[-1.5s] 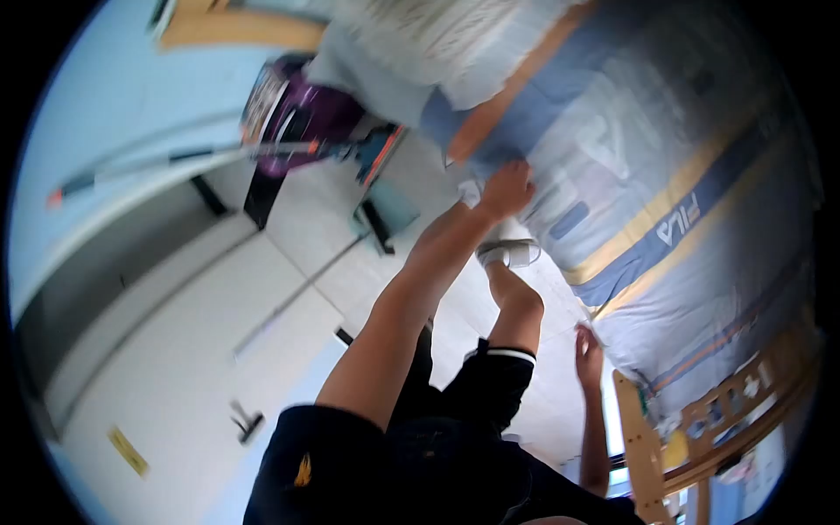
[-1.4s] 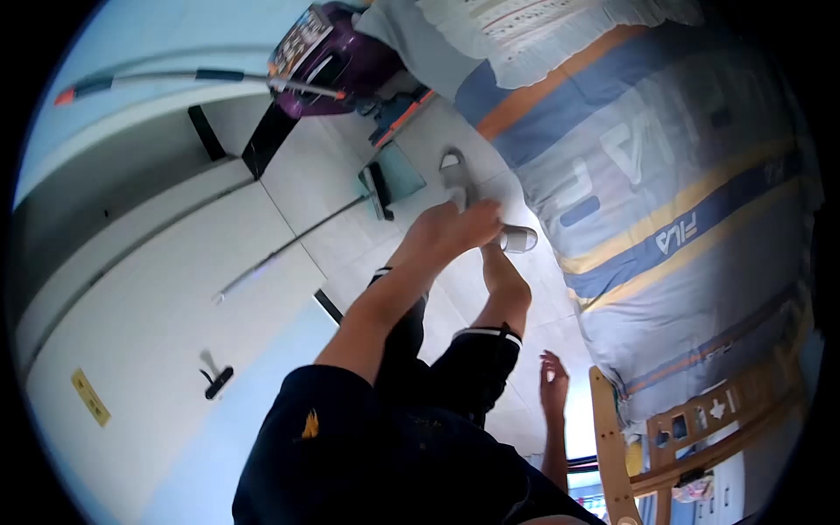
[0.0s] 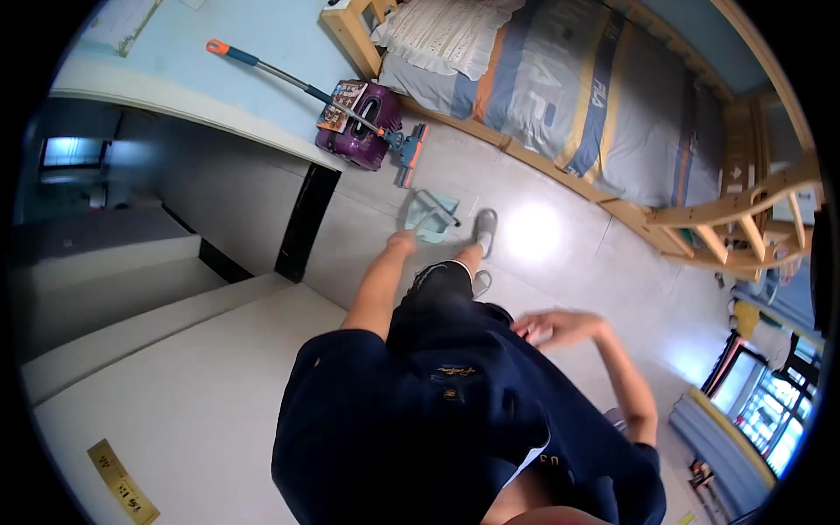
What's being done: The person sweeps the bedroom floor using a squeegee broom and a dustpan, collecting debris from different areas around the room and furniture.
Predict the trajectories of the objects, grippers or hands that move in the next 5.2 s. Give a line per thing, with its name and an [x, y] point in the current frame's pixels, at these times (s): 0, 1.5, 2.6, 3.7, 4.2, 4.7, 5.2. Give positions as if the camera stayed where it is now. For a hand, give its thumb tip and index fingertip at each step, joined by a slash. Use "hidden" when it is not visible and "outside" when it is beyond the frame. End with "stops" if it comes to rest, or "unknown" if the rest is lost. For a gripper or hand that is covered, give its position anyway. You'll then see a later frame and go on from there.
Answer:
squeegee broom with silver handle: [423, 220] [404, 331] [447, 153] [437, 246] [433, 176] [444, 263] [445, 240]
mint green long-handled dustpan: [430, 214] [376, 293] [467, 259] [469, 299] [474, 302] [469, 312] [465, 324]
left hand: [410, 244]/[409, 242] [339, 333]/[345, 331] [429, 171]/[426, 170] [414, 261]/[411, 261] [427, 206]/[421, 208] [420, 285]/[427, 275] [421, 271]/[419, 266]
right hand: [532, 346]/[515, 328] [326, 348]/[318, 345] [439, 311]/[434, 324] [450, 321]/[442, 332] [450, 341]/[441, 352] stops

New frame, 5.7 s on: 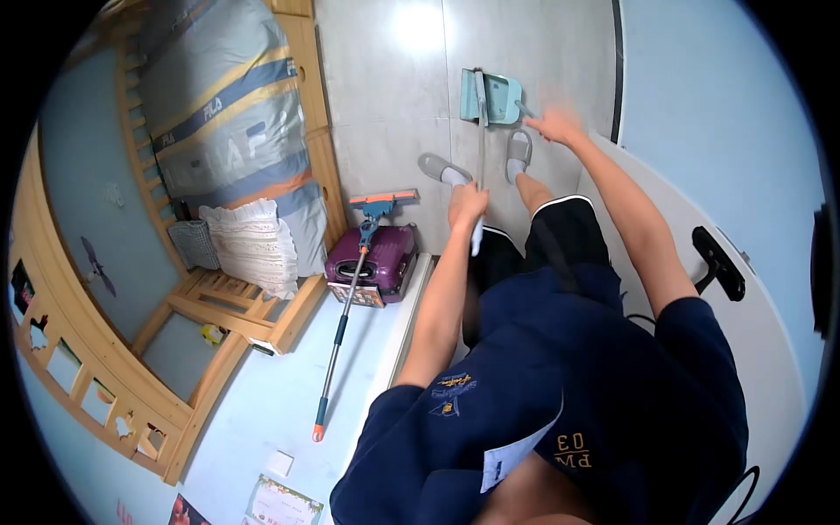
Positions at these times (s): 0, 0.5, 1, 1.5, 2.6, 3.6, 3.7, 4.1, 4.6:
squeegee broom with silver handle: [482, 144] [399, 127] [379, 33] outside hidden hidden hidden hidden hidden
mint green long-handled dustpan: [493, 98] [559, 29] outside hidden hidden hidden hidden hidden hidden
left hand: [482, 190]/[477, 190] [415, 162]/[415, 168] [392, 50]/[395, 57] outside unknown
right hand: [526, 120]/[546, 122] [600, 160]/[600, 176] [570, 7]/[579, 21] outside unknown

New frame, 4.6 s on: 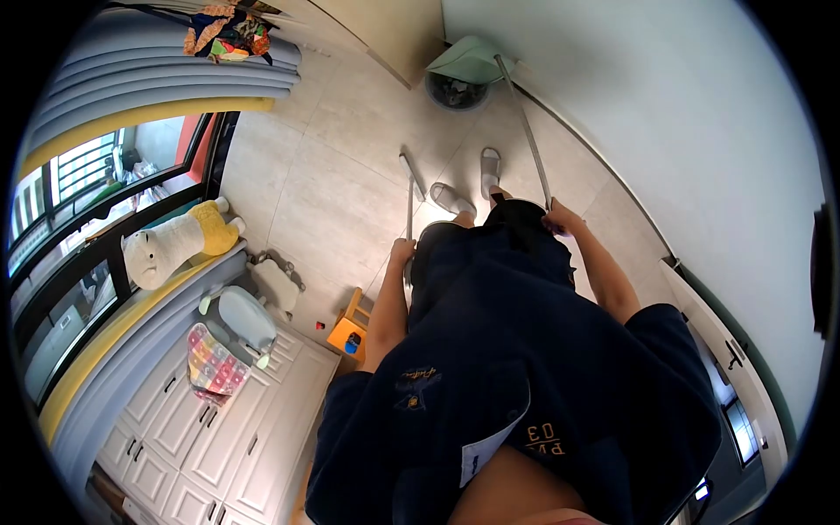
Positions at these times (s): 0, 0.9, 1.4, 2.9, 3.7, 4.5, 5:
squeegee broom with silver handle: [409, 210] [341, 241] [371, 297] [570, 439] [610, 426] [603, 392] [608, 414]
mint green long-handled dustpan: [469, 60] [456, 88] [319, 186] [563, 364] [586, 378] [584, 367] [587, 374]
orange and teal sponge mop: hidden hidden [612, 410] [612, 410] [612, 410] [612, 410] [586, 430]
left hand: [416, 242]/[410, 248] [362, 259]/[365, 263] [395, 298]/[402, 297] [568, 434]/[568, 424] [607, 439]/[606, 435] [640, 466]/[640, 463] [624, 477]/[622, 477]
right hand: [543, 220]/[546, 209] [534, 227]/[535, 234] [356, 175]/[371, 169] [564, 403]/[562, 398] [600, 419]/[601, 414] [608, 392]/[603, 390] [625, 463]/[620, 466]

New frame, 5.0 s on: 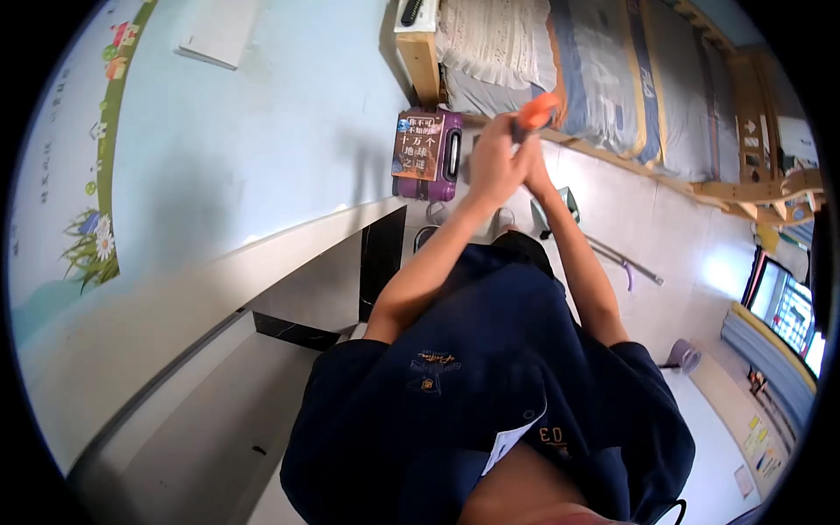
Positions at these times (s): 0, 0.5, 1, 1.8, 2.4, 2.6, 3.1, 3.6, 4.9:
orange and teal sponge mop: [528, 122] [578, 123] [613, 114] [602, 97] [608, 100] [591, 69] stops
small purple suitcase: [430, 155] [430, 155] [430, 155] [430, 155] [430, 155] [430, 155] [433, 157] [435, 156] [426, 198]
brown book with Chinese title: [417, 146] [417, 146] [417, 146] [417, 146] [417, 146] [417, 146] [417, 146] [416, 140] [411, 192]
left hand: [531, 138]/[518, 119] [260, 226]/[224, 228] [200, 216]/[159, 236] [208, 202]/[165, 226] [211, 190]/[167, 213] [227, 173]/[172, 212] [414, 147]/[407, 130] [425, 160]/[416, 149] [431, 216]/[416, 209]
right hand: [502, 158]/[506, 134] [632, 73]/[635, 88] [677, 64]/[676, 75] [675, 54]/[676, 58] [587, 104]/[591, 106] [476, 140]/[481, 136] [451, 148]/[454, 128] [448, 151]/[443, 129] [444, 207]/[436, 194]

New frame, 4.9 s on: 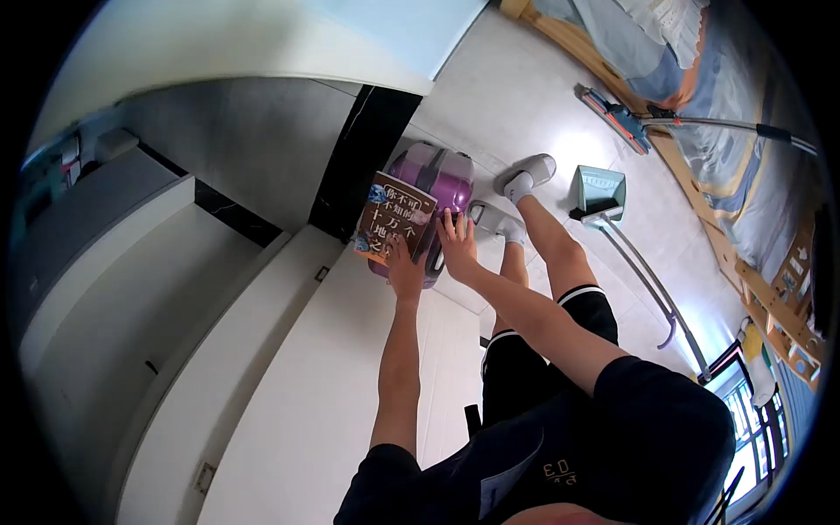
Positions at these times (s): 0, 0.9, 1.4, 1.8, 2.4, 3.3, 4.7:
squeegee broom with silver handle: [650, 276] [650, 276] [650, 276] [650, 276] [630, 263] [583, 67] outside
mint green long-handled dustpan: [600, 192] [600, 192] [600, 192] [600, 192] [603, 170] [518, 37] [567, 51]
small purple suitcase: [420, 210] [427, 208] [526, 227] hidden hidden hidden hidden
brown book with Chinese title: [395, 220] [414, 246] [486, 270] hidden hidden hidden hidden
left hand: [425, 254]/[399, 236] [441, 265]/[417, 254] [595, 255]/[591, 248] [654, 226]/[646, 214] [702, 422]/[691, 399] [689, 174]/[679, 164] outside
right hand: [449, 246]/[440, 218] [538, 242]/[539, 226] [640, 351]/[628, 347] [665, 312]/[656, 316] [638, 316]/[627, 323] [645, 120]/[648, 135] [709, 80]/[707, 108]

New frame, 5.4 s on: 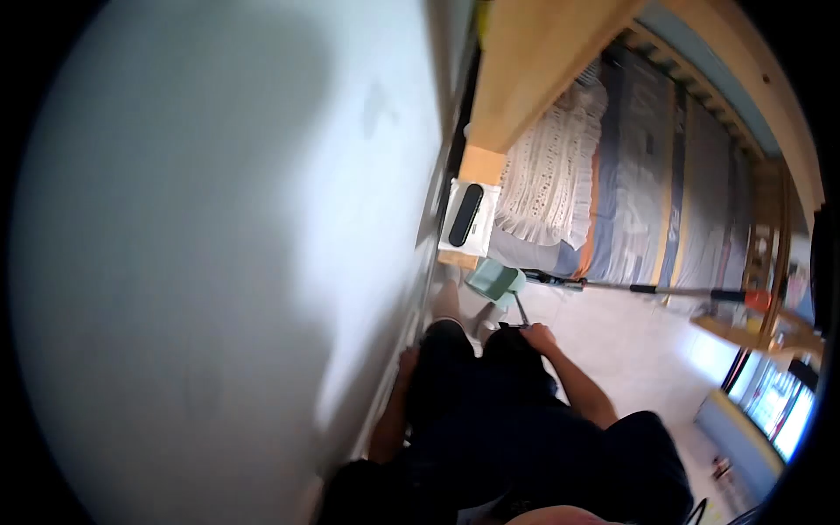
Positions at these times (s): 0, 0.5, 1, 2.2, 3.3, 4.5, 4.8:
squeegee broom with silver handle: [429, 293] [431, 292] [425, 296] hidden [424, 275] [450, 338] [455, 321]
mint green long-handled dustpan: [496, 281] [496, 280] [494, 281] [500, 284] [515, 290] [514, 336] [524, 341]
left hand: [420, 346]/[418, 349] [430, 344]/[419, 348] [421, 337]/[416, 348] [441, 239]/[444, 245] [425, 295]/[419, 300] [443, 385]/[436, 383] [446, 361]/[438, 358]
right hand: [522, 329]/[530, 334] [518, 331]/[526, 334] [517, 325]/[526, 329] [522, 337]/[530, 342] [526, 352]/[534, 355] [546, 385]/[555, 383] [551, 396]/[556, 396]

